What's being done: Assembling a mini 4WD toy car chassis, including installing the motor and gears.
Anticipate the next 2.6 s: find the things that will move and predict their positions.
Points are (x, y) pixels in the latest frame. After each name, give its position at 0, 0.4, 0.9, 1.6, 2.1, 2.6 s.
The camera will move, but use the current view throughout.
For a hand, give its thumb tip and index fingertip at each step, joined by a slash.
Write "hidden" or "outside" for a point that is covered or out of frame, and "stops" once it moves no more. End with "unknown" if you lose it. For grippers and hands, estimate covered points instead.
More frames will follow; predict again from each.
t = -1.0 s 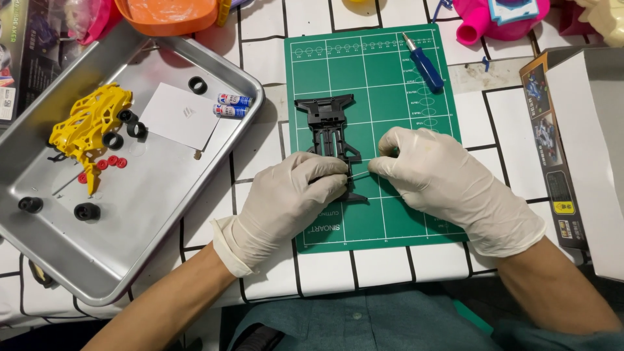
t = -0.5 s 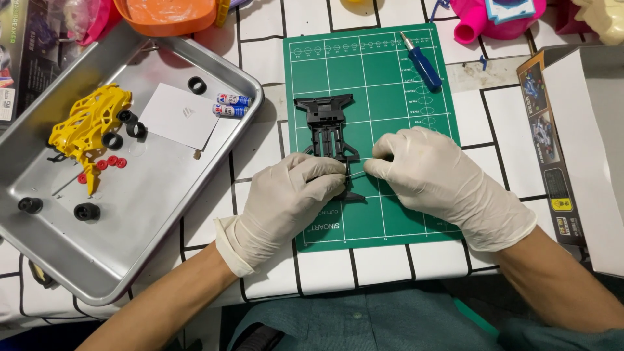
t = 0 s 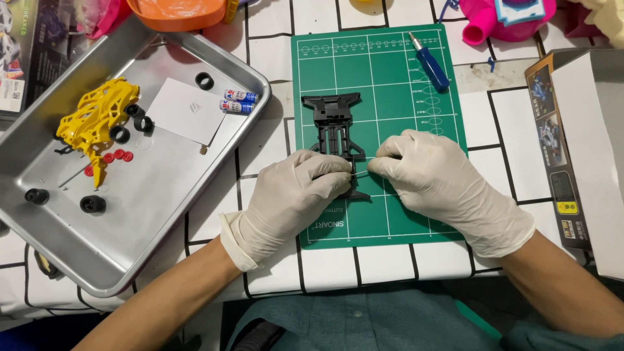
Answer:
left hand: (348, 184)/(345, 181) (350, 181)/(343, 174) (352, 181)/(346, 176) (346, 179)/(346, 175) (348, 181)/(348, 170) (335, 160)/(316, 128)
right hand: (391, 162)/(373, 167) (380, 169)/(372, 170) (377, 176)/(370, 170) (394, 185)/(388, 167) (390, 179)/(385, 161) (392, 180)/(388, 159)

